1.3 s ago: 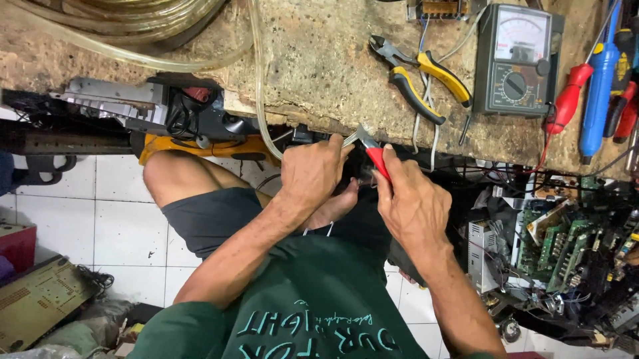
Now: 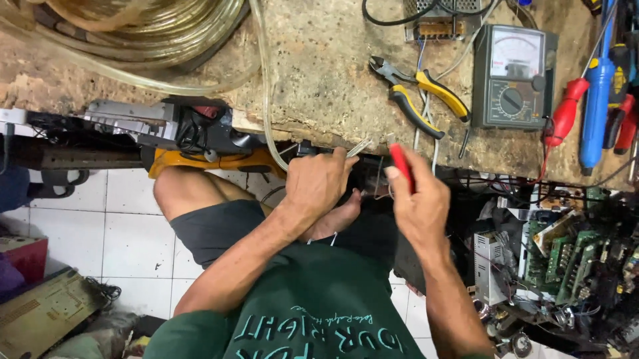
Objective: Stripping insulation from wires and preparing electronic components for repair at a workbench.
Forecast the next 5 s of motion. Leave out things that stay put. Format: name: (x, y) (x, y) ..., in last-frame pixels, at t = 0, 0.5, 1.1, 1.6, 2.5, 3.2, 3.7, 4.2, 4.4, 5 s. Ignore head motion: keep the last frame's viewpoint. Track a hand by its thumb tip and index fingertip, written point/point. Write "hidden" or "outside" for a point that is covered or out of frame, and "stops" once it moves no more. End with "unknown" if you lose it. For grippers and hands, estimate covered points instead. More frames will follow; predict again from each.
red utility knife: (399, 164) (415, 125) (455, 107) (461, 114) (456, 109) (470, 116) (461, 140) (486, 131) (475, 110) (472, 105)
clear rope light cable: (273, 148) (279, 139) (306, 115) (309, 113) (307, 118) stops
left hand: (355, 162)/(336, 168) (370, 163)/(346, 169) (396, 140)/(391, 129) (400, 137)/(413, 135) (398, 131)/(412, 128) (396, 133)/(410, 125) (395, 135)/(409, 123) (394, 140)/(407, 125) stops
right hand: (390, 172)/(396, 150) (387, 138)/(401, 115) (418, 114)/(442, 94) (427, 119)/(450, 99) (421, 114)/(446, 96) (433, 117)/(458, 104) (426, 135)/(456, 123) (453, 133)/(476, 113) (443, 122)/(465, 92) (438, 118)/(460, 86)

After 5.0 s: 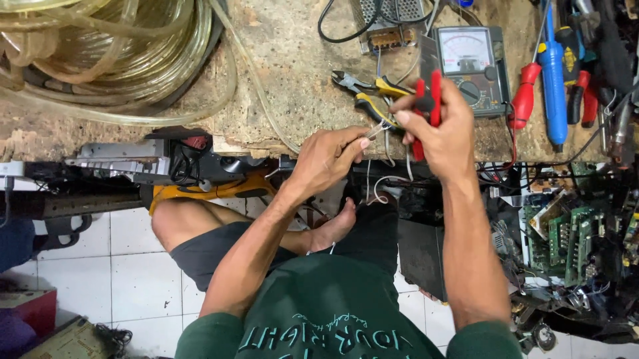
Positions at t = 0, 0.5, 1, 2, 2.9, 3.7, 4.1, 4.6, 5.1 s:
red utility knife: (426, 101) (418, 118) (424, 126) (417, 120) (422, 117) (365, 157) (350, 173) (348, 175) (391, 140)
clear rope light cable: (280, 135) (281, 135) (280, 135) (282, 136) (282, 135) (276, 138) (282, 153) (287, 155) (268, 152)
left hand: (362, 141)/(374, 131) (363, 142)/(374, 132) (363, 142)/(374, 131) (365, 143)/(375, 130) (365, 145)/(377, 130) (326, 181)/(345, 171) (316, 194)/(329, 185) (315, 196)/(327, 189) (341, 177)/(345, 167)
right hand: (399, 117)/(413, 86) (385, 128)/(412, 98) (399, 130)/(423, 106) (391, 134)/(413, 108) (394, 128)/(416, 105) (341, 178)/(351, 146) (330, 194)/(338, 164) (327, 195)/(335, 166) (367, 155)/(382, 131)

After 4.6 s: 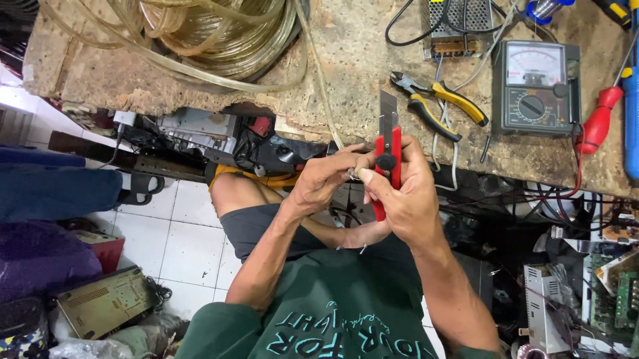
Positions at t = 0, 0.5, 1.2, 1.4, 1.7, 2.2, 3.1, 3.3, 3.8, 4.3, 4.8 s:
red utility knife: (386, 158) (435, 136) (407, 175) (402, 173) (400, 174) (398, 175) (408, 176) (407, 176) (405, 172) (406, 167) (408, 175)
clear rope light cable: (334, 132) (319, 128) (314, 137) (314, 137) (313, 133) (313, 135) (318, 138) (319, 138) (320, 140) stops
left hand: (352, 174)/(364, 171) (380, 160)/(385, 153) (385, 153)/(369, 156) (385, 154)/(370, 156) (374, 164)/(358, 162) (378, 157)/(362, 167) (385, 159)/(372, 165) (388, 160)/(373, 166) (393, 171)/(376, 164) stops
right hand: (363, 172)/(376, 148) (409, 146)/(428, 126) (402, 182)/(408, 165) (394, 179)/(402, 160) (392, 181)/(401, 161) (390, 182)/(402, 163) (403, 186)/(415, 169) (402, 186)/(415, 169) (404, 181)/(414, 165) (404, 179)/(415, 163) (397, 180)/(416, 148)

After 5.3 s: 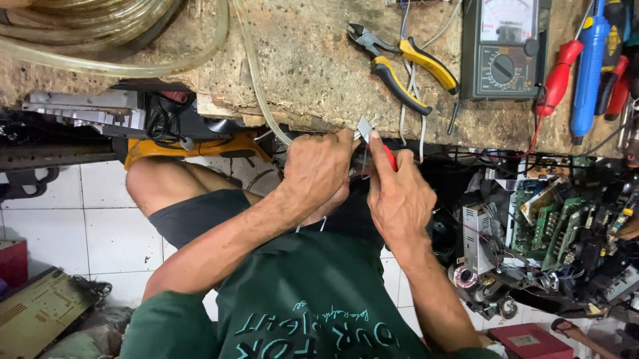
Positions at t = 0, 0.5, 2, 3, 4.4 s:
red utility knife: (382, 151) (378, 161) (374, 164) (407, 145) (381, 147)
clear rope light cable: (271, 123) (271, 123) (263, 125) (266, 115) (261, 106)
left hand: (357, 151)/(341, 155) (357, 149)/(343, 153) (358, 165)/(345, 143) (347, 157)/(342, 151) (344, 133)/(341, 141)
right hand: (377, 166)/(371, 136) (371, 169)/(378, 141) (360, 171)/(368, 138) (404, 156)/(402, 125) (385, 163)/(374, 133)

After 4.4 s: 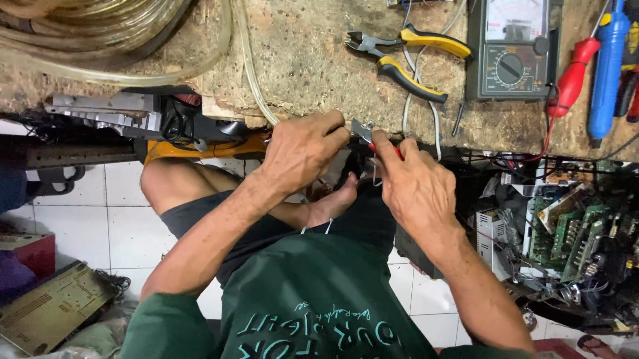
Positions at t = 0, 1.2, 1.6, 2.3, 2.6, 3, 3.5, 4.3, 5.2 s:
red utility knife: (381, 147) (378, 151) (376, 152) (382, 153) (375, 147) (380, 149) (402, 141) (384, 129) (391, 154)
right hand: (385, 163)/(375, 132) (372, 163)/(376, 135) (377, 166)/(379, 141) (376, 162)/(383, 144) (374, 160)/(385, 142) (376, 159)/(372, 149) (367, 135)/(388, 122) (382, 132)/(384, 124) (387, 163)/(394, 142)

